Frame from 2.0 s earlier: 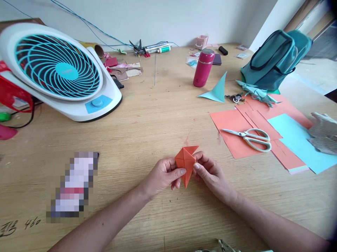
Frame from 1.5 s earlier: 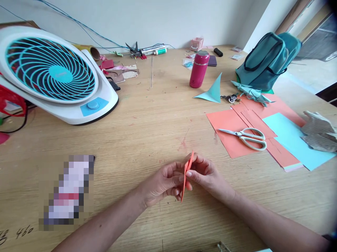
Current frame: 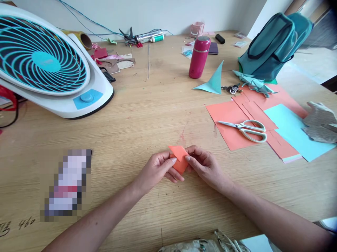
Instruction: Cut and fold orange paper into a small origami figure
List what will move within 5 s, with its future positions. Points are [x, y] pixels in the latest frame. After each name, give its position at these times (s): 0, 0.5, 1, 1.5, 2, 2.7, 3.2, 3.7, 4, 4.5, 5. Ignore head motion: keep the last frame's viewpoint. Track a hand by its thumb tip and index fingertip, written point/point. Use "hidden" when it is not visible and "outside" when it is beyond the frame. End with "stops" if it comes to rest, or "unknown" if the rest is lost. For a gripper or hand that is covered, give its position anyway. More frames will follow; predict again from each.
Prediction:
small orange origami figure: [179, 158] [174, 152] [173, 153] [166, 153] [167, 148] [156, 101] [154, 104] [151, 105] [155, 102] stops
left hand: [180, 159]/[183, 160] [176, 154]/[174, 161] [174, 156]/[173, 163] [171, 153]/[166, 160] [166, 147]/[163, 152] [163, 144]/[164, 145] [165, 147]/[167, 149] [166, 149]/[169, 150] [167, 149]/[169, 151] [167, 149]/[169, 149] [209, 121]/[217, 115]
right hand: [185, 156]/[183, 160] [180, 168]/[179, 164] [179, 166]/[185, 176] [178, 166]/[183, 177] [185, 155]/[188, 164] [165, 109]/[168, 106] [167, 105]/[169, 103] [159, 111]/[155, 107] [159, 113]/[154, 102] [240, 129]/[234, 123] [251, 133]/[247, 129]

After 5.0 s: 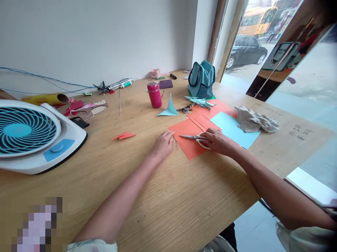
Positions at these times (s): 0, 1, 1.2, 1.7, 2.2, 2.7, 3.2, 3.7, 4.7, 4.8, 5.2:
orange paper sheet: [189, 137] [158, 169] [156, 166] [122, 161] [80, 194] [98, 193] [112, 187] [136, 187] [149, 188] stops
grey cloth rag: [254, 120] [254, 120] [254, 120] [251, 118] [212, 95] [157, 174] [178, 160] [224, 131] stops
left hand: [171, 140]/[176, 133] [148, 164]/[139, 147] [148, 162]/[141, 150] [108, 165]/[106, 155] [69, 194]/[66, 182] [81, 195]/[83, 186] [93, 192]/[96, 183] [119, 180]/[118, 168] [125, 180]/[124, 177] [122, 183]/[122, 174] [155, 218]/[160, 204]
right hand: [203, 141]/[201, 139] [200, 138]/[199, 135] [202, 136]/[202, 134] [235, 119]/[234, 111] [208, 107]/[203, 97] [165, 185]/[155, 186] unknown

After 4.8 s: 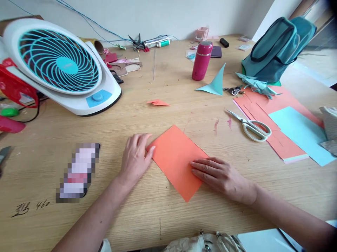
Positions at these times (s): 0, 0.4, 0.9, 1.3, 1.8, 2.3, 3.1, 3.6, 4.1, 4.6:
orange paper sheet: [179, 160] [179, 162] [182, 158] [187, 160] [186, 158] [186, 158] [190, 163] [193, 160] [195, 156] [193, 169]
left hand: [155, 148]/[154, 139] [186, 190]/[191, 180] [189, 178]/[189, 179] [188, 157]/[177, 156] [187, 153]/[176, 153] [186, 153]/[178, 155] [194, 153]/[191, 157] [191, 169]/[189, 171] [193, 163]/[188, 166] [199, 163]/[196, 164]
right hand: [204, 179]/[191, 172] [209, 181]/[197, 176] [218, 175]/[215, 175] [215, 169]/[217, 174] [215, 166]/[217, 173] [213, 166]/[217, 173] [222, 166]/[223, 171] [214, 186]/[211, 182] [221, 172]/[215, 170] [219, 194]/[221, 190]

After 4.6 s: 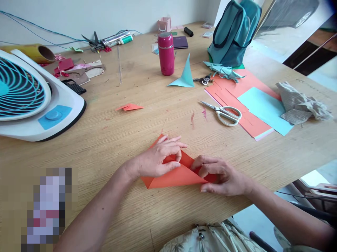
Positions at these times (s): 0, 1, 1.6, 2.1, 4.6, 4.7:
orange paper sheet: [173, 172] [163, 182] [174, 178] [171, 177] [168, 174] [168, 174]
left hand: [178, 164]/[175, 166] [162, 160]/[158, 168] [165, 165]/[165, 172] [162, 166]/[162, 174] unknown
right hand: [200, 190]/[202, 186] [193, 154]/[192, 148] [195, 154]/[192, 151] [197, 150]/[196, 153] [196, 140]/[187, 145] [196, 139]/[188, 144]

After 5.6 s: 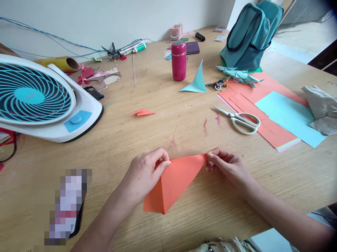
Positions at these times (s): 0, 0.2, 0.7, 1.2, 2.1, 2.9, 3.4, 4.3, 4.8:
orange paper sheet: [171, 182] [170, 186] [173, 193] [174, 193] [168, 186] [167, 189] [169, 190] stops
left hand: [166, 161]/[166, 166] [170, 164]/[174, 165] [176, 168]/[174, 172] [176, 168]/[179, 169] [196, 204]/[189, 175] [203, 211]/[193, 174] [209, 215]/[201, 174] [213, 212]/[203, 173] [207, 212]/[202, 174]
right hand: [207, 154]/[206, 161] [210, 165]/[212, 170] [213, 169]/[216, 174] [214, 169]/[213, 171] [219, 184]/[201, 171] [210, 185]/[200, 171] [213, 188]/[202, 171] [211, 195]/[205, 176] [213, 194]/[205, 177]

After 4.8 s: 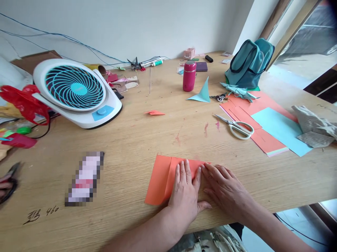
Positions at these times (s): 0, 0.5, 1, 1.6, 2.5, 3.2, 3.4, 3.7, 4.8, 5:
orange paper sheet: [170, 178] [170, 177] [170, 178] [169, 177] [170, 177] [163, 166] [163, 166] [162, 166] [165, 163] [165, 163]
left hand: [201, 204]/[199, 167] [210, 201]/[198, 167] [211, 202]/[198, 168] [213, 203]/[197, 168] [213, 202]/[197, 172] [179, 188]/[189, 179] [179, 188]/[189, 179] [180, 189]/[189, 179] [183, 186]/[190, 177] [184, 185]/[190, 175]
right hand: [208, 184]/[201, 169] [208, 182]/[200, 169] [206, 184]/[200, 169] [206, 188]/[202, 167] [201, 177]/[193, 165] [188, 171]/[185, 174] [187, 169]/[183, 167] [186, 169]/[176, 160] [188, 167]/[182, 162] [189, 166]/[183, 163]

